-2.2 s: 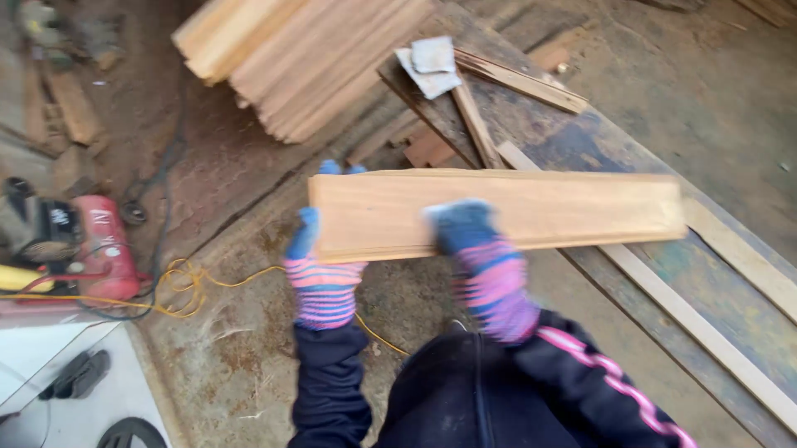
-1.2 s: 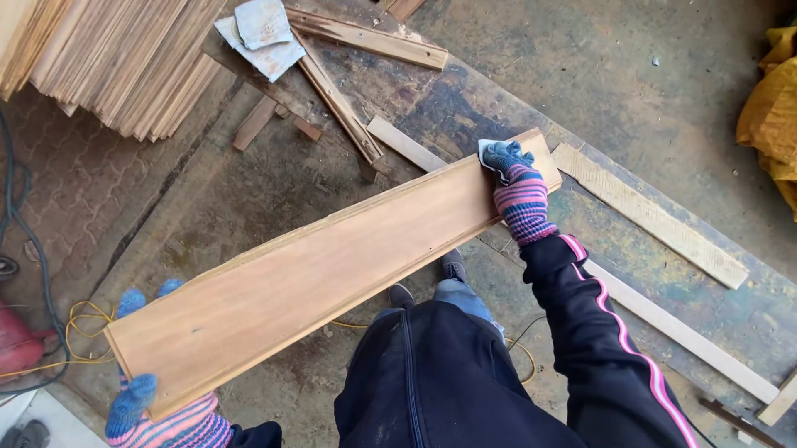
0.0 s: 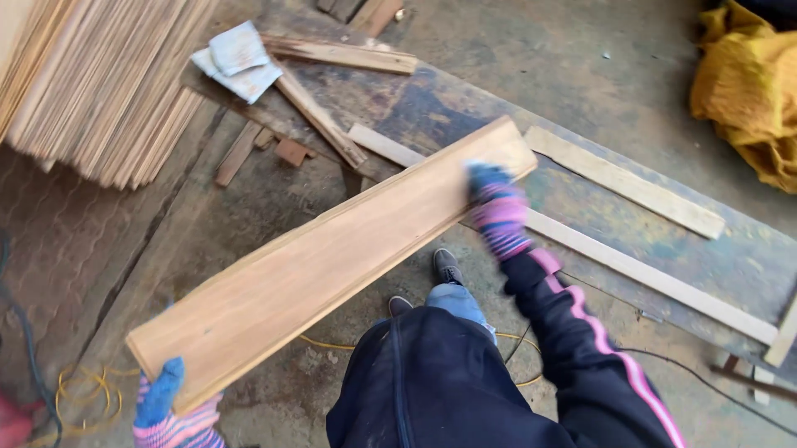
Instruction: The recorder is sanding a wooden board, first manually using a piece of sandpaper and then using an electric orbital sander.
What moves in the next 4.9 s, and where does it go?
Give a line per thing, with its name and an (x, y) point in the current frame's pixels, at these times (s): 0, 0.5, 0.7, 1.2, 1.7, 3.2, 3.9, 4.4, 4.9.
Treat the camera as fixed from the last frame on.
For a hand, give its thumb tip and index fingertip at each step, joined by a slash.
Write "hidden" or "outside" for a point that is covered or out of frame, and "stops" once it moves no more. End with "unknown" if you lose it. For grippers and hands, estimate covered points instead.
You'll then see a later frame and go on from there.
sanded reddish wooden board: (339, 261) (353, 230) (356, 246) (363, 270) (412, 225) (433, 229) (421, 226) (430, 227) (438, 209)
folded grey sandpaper piece: (481, 174) (511, 159) (416, 225) (399, 248) (488, 182) (421, 211) (514, 134) (458, 170) (345, 271)
right hand: (473, 189)/(465, 177) (493, 170)/(491, 163) (436, 234)/(428, 226) (419, 252)/(413, 246) (481, 204)/(470, 189) (435, 239)/(421, 211) (504, 157)/(498, 137) (469, 181)/(460, 167) (375, 274)/(350, 261)

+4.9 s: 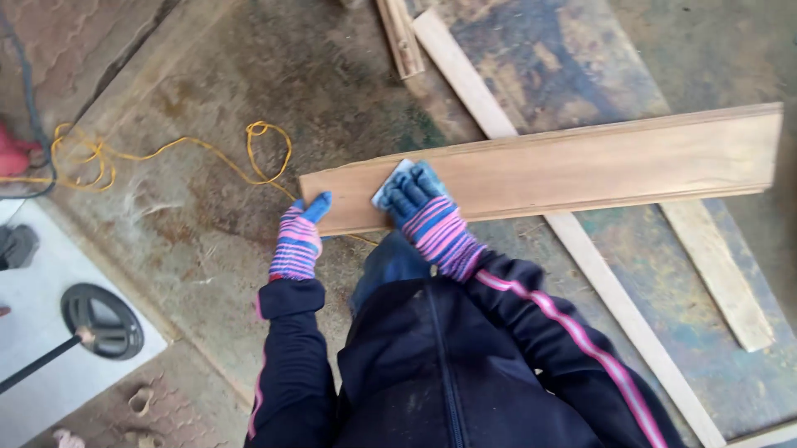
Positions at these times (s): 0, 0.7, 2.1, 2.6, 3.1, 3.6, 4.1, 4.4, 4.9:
sanded reddish wooden board: (538, 172) (542, 173) (514, 174) (519, 176) (511, 172) (516, 172) (553, 179) (558, 180) (548, 172)
folded grey sandpaper piece: (395, 185) (382, 208) (701, 190) (708, 196) (725, 186) (581, 136) (438, 166) (616, 161) (426, 155)
left hand: (326, 198)/(325, 197) (323, 223)/(331, 200) (335, 188)/(326, 168) (336, 185)/(327, 165) (336, 183)/(328, 165) (336, 189)/(326, 169) (353, 201)/(345, 186) (351, 214)/(346, 205) (347, 208)/(348, 188)
right hand: (424, 206)/(405, 179) (391, 234)/(376, 221) (672, 201)/(672, 181) (681, 216)/(682, 192) (700, 196)/(700, 179) (598, 167)/(598, 142) (452, 199)/(444, 168) (572, 192)/(565, 161) (421, 185)/(412, 165)

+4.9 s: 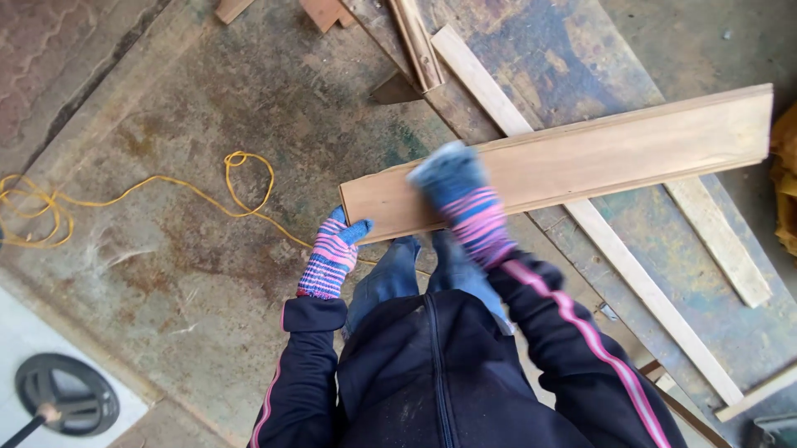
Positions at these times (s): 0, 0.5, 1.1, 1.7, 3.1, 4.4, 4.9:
sanded reddish wooden board: (554, 165) (538, 161) (571, 184) (589, 149) (589, 149) (659, 244) (505, 150)
folded grey sandpaper piece: (440, 163) (456, 181) (595, 280) (620, 325) (747, 402) hidden hidden
left hand: (369, 223)/(365, 204) (375, 178)/(369, 163) (429, 183)/(397, 117) (617, 316)/(613, 309) (522, 234)/(513, 217) (506, 254)/(495, 234) (386, 226)/(384, 211)
right hand: (448, 189)/(436, 171) (470, 214)/(467, 192) (632, 315)/(643, 290) (670, 393)/(690, 346) (710, 406)/(738, 424) (635, 220)/(625, 202) (523, 156)/(526, 122)

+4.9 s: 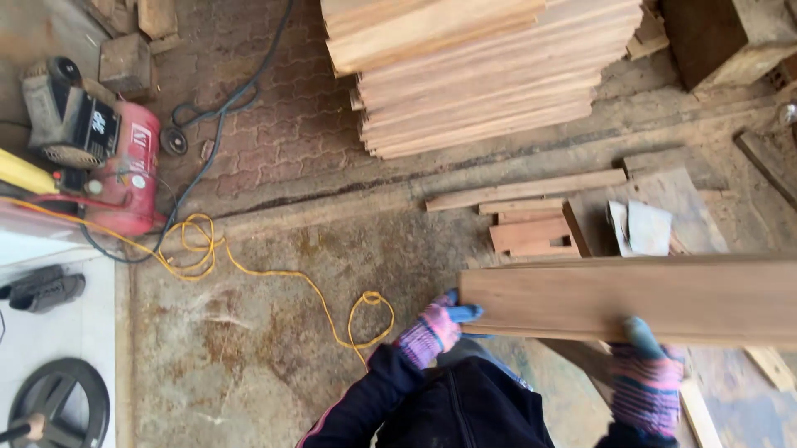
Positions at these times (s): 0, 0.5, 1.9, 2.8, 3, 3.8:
sanded reddish wooden board: (648, 300) (490, 109) (528, 99) (591, 278) stops
left hand: (472, 311)/(474, 300) (391, 195)/(385, 187) (369, 166)/(361, 171) (370, 166)/(378, 174) (388, 145)/(395, 158) (416, 55)/(407, 82)
right hand: (629, 325)/(640, 304) (480, 120)/(478, 115) (528, 93)/(528, 101) (624, 135)/(608, 146) (653, 136)/(637, 150) (615, 206)/(592, 220)

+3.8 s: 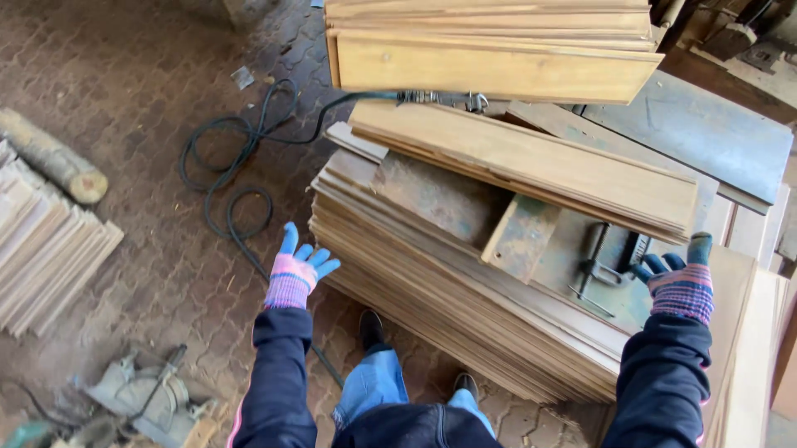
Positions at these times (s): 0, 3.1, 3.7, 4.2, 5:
bundle of yellowish grooved boards: (523, 167) (428, 344) outside outside outside
left hand: (285, 225)/(305, 240) (609, 219)/(611, 217) outside outside outside
right hand: (704, 237)/(666, 247) outside outside unknown

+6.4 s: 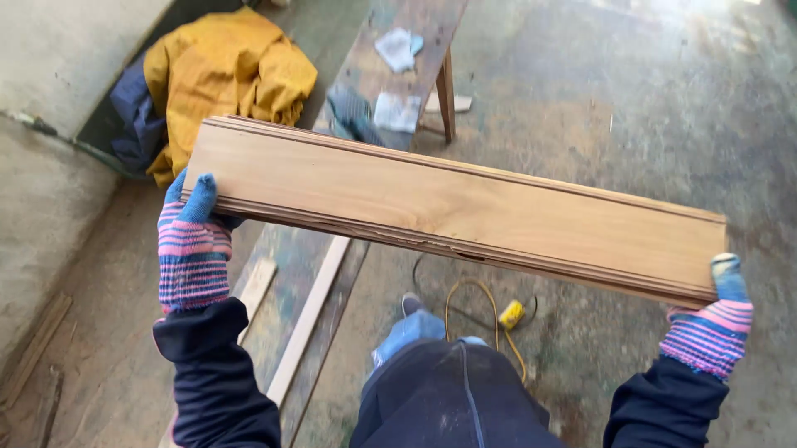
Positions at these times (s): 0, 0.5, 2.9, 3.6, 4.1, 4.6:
bundle of yellowish grooved boards: (455, 209) (411, 86) (408, 275) (334, 366) (262, 323) (276, 333)
left hand: (205, 183)/(201, 163) (241, 55)/(235, 48) outside outside outside outside
right hand: (769, 268)/(752, 256) (605, 99)/(602, 105) (452, 99)/(426, 90) (357, 209)/(334, 192) (284, 198)/(271, 184) (317, 208)/(310, 196)

